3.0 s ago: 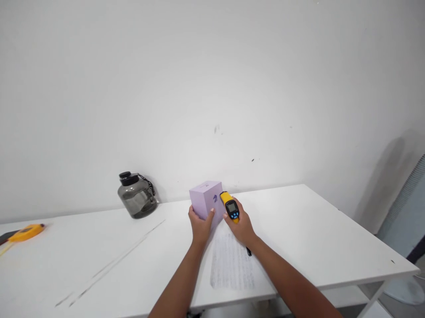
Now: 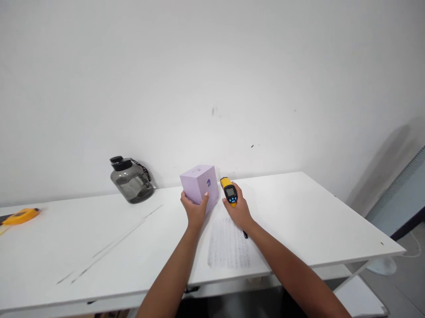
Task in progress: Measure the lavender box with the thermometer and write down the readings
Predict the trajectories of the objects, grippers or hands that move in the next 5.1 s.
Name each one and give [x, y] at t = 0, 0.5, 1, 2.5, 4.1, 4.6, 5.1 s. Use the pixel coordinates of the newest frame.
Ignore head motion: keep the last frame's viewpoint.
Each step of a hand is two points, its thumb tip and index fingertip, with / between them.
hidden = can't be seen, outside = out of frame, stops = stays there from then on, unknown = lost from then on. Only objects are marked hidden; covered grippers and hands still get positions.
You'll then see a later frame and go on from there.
left hand: [207, 193]/[185, 189] [206, 193]/[185, 190] [206, 193]/[185, 190] [207, 193]/[186, 189] [211, 196]/[189, 191] [212, 194]/[188, 186] [225, 202]/[220, 196]
right hand: [224, 198]/[231, 183] [234, 193]/[233, 181] [231, 195]/[230, 183] [233, 190]/[228, 185] unknown

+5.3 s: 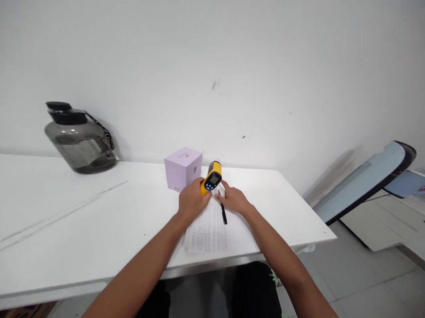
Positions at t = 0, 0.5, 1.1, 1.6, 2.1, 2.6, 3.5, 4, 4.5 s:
yellow infrared thermometer: [212, 178] [213, 178] [219, 186] [221, 188] [222, 187] [221, 187] [220, 186] [219, 183] [215, 177]
black pen: [223, 211] [229, 190] [245, 198] [244, 198] [245, 198] [245, 198] [246, 198] [241, 198] [233, 184]
left hand: [206, 191]/[205, 182] [209, 191]/[206, 175] [208, 197]/[212, 185] [209, 199]/[215, 188] [209, 199]/[214, 188] [211, 198]/[214, 187] [211, 198]/[213, 186] [212, 195]/[212, 179] [212, 191]/[199, 167]
right hand: [216, 195]/[220, 180] [234, 199]/[232, 194] [230, 195]/[230, 206] [229, 197]/[229, 206] [230, 197]/[230, 206] [231, 196]/[230, 205] [232, 195]/[232, 205] [246, 194]/[242, 186] [198, 201]/[201, 175]

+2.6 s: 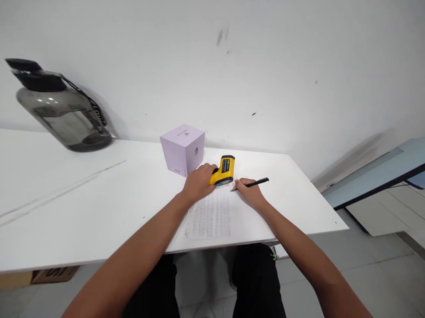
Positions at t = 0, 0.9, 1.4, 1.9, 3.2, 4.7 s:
yellow infrared thermometer: [224, 170] [224, 169] [223, 166] [218, 160] [216, 166] [228, 159]
black pen: [251, 184] [252, 184] [246, 183] [237, 168] stops
left hand: [213, 182]/[216, 170] [213, 181]/[216, 169] [214, 179]/[215, 161] [214, 175]/[199, 148] [191, 157]/[177, 154] [188, 157]/[161, 151]
right hand: [235, 181]/[234, 190] [236, 180]/[236, 191] [251, 179]/[247, 171] [197, 187]/[201, 156] [212, 178]/[219, 163] [219, 168]/[235, 153]

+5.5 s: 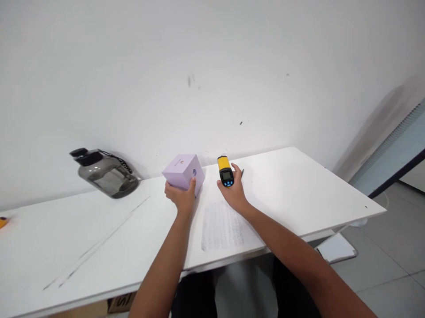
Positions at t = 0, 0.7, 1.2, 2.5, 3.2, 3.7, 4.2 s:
yellow infrared thermometer: [225, 172] [218, 175] [211, 173] stops
black pen: [242, 173] [242, 173] [237, 185] [249, 184] [254, 189] stops
right hand: [219, 181]/[231, 164] [218, 183]/[220, 164] [238, 177]/[237, 172] [240, 179]/[244, 180] [240, 189]/[247, 202] stops

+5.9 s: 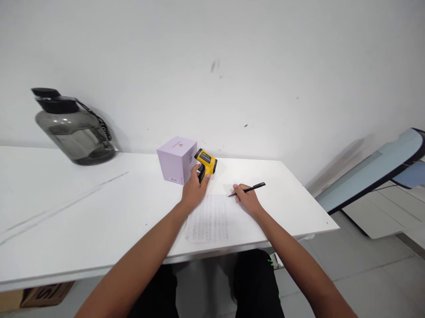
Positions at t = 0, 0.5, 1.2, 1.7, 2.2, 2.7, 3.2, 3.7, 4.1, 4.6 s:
yellow infrared thermometer: [206, 163] [206, 163] [219, 171] [220, 172] [220, 172] [221, 172] [221, 173] [212, 168] [208, 170] [217, 165]
black pen: [248, 189] [247, 189] [243, 197] [241, 196] [241, 196] [242, 197] [243, 198] [241, 179] stops
left hand: [208, 174]/[199, 165] [208, 175]/[201, 166] [216, 182]/[213, 171] [217, 183]/[214, 171] [217, 183]/[214, 172] [216, 184]/[214, 172] [217, 185]/[215, 173] [212, 177]/[207, 169] [214, 184]/[202, 170] [213, 183]/[207, 170]
right hand: [234, 184]/[233, 196] [234, 184]/[232, 195] [236, 184]/[230, 178] [234, 184]/[228, 176] [233, 184]/[227, 177] [233, 184]/[229, 176] [235, 184]/[230, 178] [252, 183]/[249, 178] [239, 178]/[241, 173] [213, 169]/[210, 167]

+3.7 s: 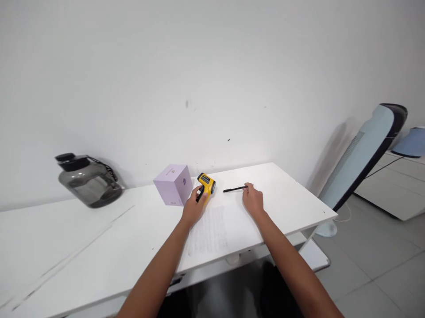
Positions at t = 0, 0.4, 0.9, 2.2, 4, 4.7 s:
lavender box: [173, 185] [173, 185] [173, 185] [183, 186] [169, 183] [177, 182]
left hand: [206, 194]/[202, 188] [210, 199]/[198, 189] [207, 199]/[199, 188] [190, 194]/[176, 189] [192, 191]/[164, 190] [200, 195]/[185, 188]
right hand: [246, 190]/[243, 186] [231, 189]/[233, 184] [202, 187]/[201, 185] [198, 197]/[202, 194] [205, 186]/[215, 179] [206, 196]/[219, 180]

